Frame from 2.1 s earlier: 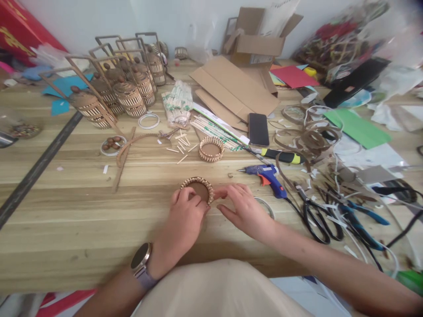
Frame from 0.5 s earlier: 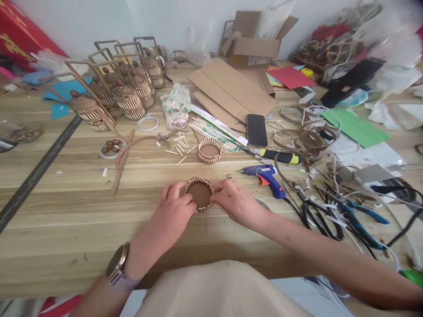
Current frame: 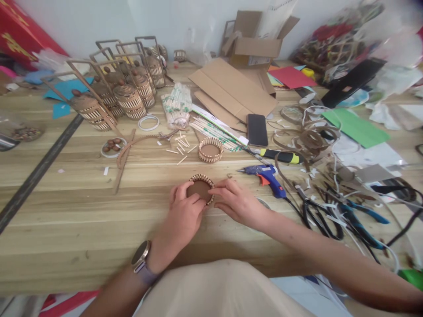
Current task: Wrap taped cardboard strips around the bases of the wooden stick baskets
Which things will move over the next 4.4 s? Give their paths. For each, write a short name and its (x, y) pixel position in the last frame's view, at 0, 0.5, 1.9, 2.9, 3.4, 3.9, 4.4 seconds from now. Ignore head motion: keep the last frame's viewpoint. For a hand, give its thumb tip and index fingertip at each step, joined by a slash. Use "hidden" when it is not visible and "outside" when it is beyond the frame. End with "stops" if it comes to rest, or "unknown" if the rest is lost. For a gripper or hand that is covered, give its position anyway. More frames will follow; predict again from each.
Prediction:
left hand: (204, 203)/(206, 208) (207, 204)/(212, 205) (209, 205)/(211, 205) (196, 209)/(201, 207) (196, 207)/(201, 209) (192, 205)/(201, 192) (200, 205)/(207, 198)
right hand: (216, 200)/(209, 196) (216, 201)/(214, 199) (218, 203)/(218, 206) (220, 198)/(212, 200) (226, 194)/(212, 198) (227, 192)/(212, 191) (217, 199)/(211, 200)

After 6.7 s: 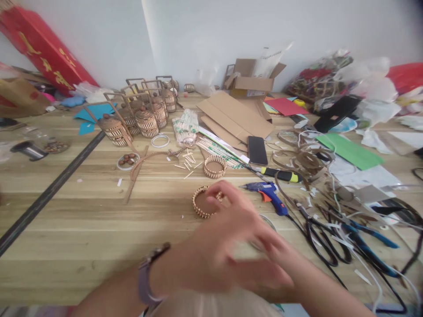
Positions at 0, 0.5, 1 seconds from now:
round wooden stick basket: (206, 202) (207, 198) (176, 186)
left hand: (275, 296)/(278, 263) (200, 209)/(201, 213) (176, 192)/(175, 196)
right hand: (208, 198)/(207, 198) (223, 206)/(216, 207) (218, 178)/(215, 181)

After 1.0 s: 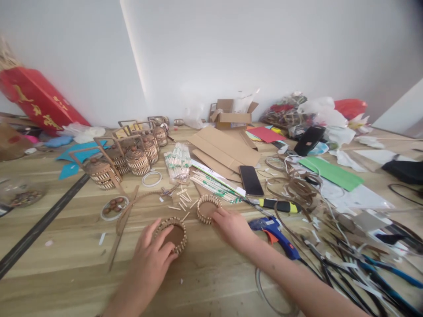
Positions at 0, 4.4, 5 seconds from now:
round wooden stick basket: (209, 210) (195, 211) (195, 211)
large creased cardboard sheet: (223, 148) outside outside
left hand: (171, 246)/(171, 252) outside outside
right hand: (217, 219)/(214, 222) outside outside

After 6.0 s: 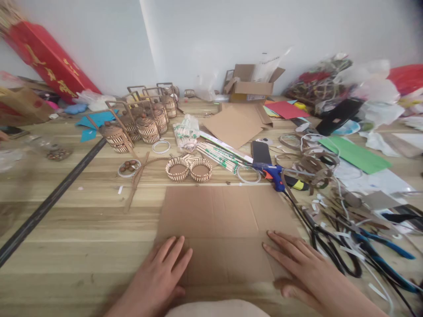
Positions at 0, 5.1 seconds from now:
large creased cardboard sheet: (228, 233) (236, 214)
right hand: (277, 283)/(263, 247) (233, 155)/(235, 149)

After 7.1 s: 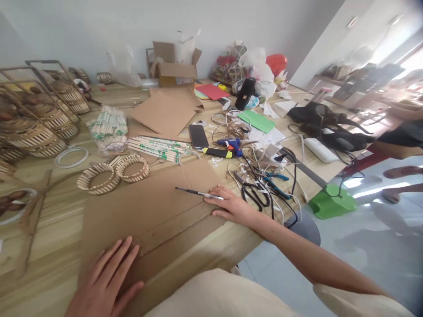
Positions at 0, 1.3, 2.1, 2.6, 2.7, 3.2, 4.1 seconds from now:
long taped cardboard strip: (173, 231) (116, 262) (187, 227) (161, 242) (160, 243) (172, 235) (169, 238)
black and white pen: (200, 193) (182, 190) (213, 181) (239, 212) (239, 211) (240, 210) (244, 211)
left hand: (142, 286)/(140, 246) (148, 210)/(192, 217) (171, 236)/(183, 228) (190, 230)/(200, 226) (191, 230)/(202, 226) (153, 257)/(164, 245) (133, 285)/(148, 262)
right hand: (213, 213)/(204, 201) (188, 187)/(174, 177) (208, 175)/(205, 179) (238, 207)/(234, 212) (239, 207)/(234, 211) (243, 209)/(236, 213) (243, 209)/(239, 214)

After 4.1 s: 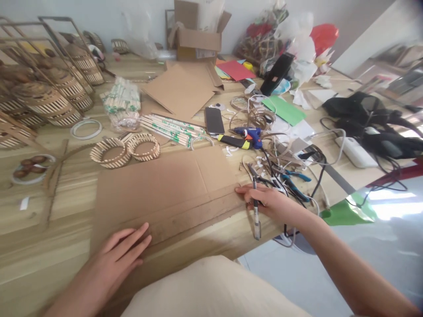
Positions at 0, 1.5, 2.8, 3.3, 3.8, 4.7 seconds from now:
long taped cardboard strip: (175, 220) (174, 219) (185, 213) (183, 215) (179, 217) (173, 216)
black and white pen: (256, 207) (254, 198) stops
left hand: (139, 256)/(154, 238) (132, 246)/(150, 236) (138, 244)/(150, 236) (140, 242)/(145, 242) (136, 242)/(147, 241) unknown
right hand: (254, 204)/(250, 209) (258, 197)/(246, 199) (252, 198)/(242, 198) unknown

